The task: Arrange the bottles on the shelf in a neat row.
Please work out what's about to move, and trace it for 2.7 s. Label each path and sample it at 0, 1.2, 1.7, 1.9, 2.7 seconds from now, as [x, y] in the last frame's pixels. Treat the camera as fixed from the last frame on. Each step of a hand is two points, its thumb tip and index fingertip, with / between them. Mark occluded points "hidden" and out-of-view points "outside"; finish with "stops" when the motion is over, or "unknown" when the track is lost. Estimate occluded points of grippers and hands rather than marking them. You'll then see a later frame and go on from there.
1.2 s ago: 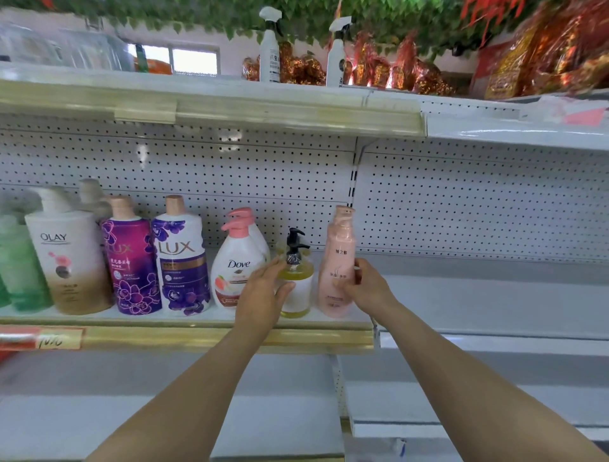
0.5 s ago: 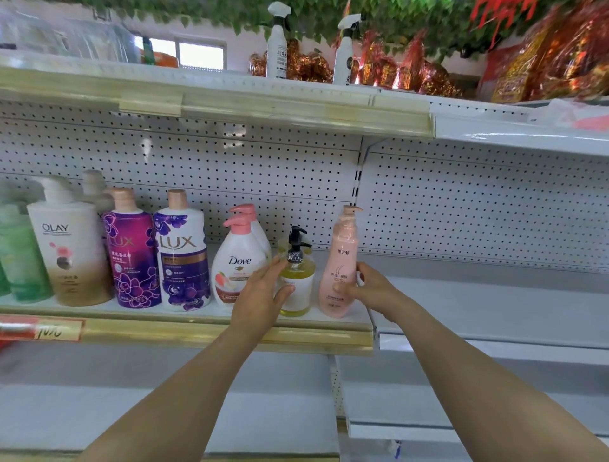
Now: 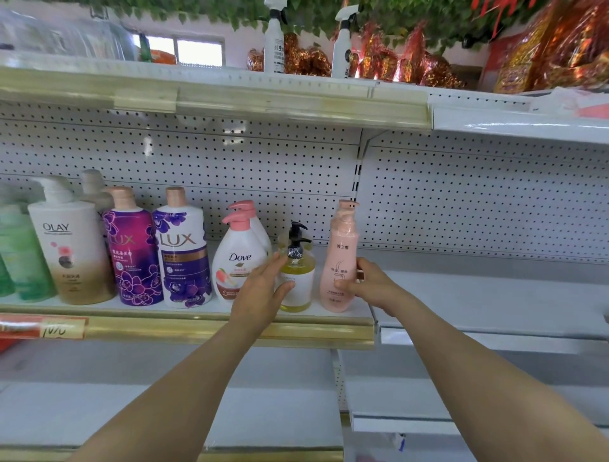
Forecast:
right hand: [334, 284]/[343, 264] [334, 285]/[339, 263] [336, 284]/[337, 267] [339, 284]/[345, 258] [338, 284]/[356, 258]

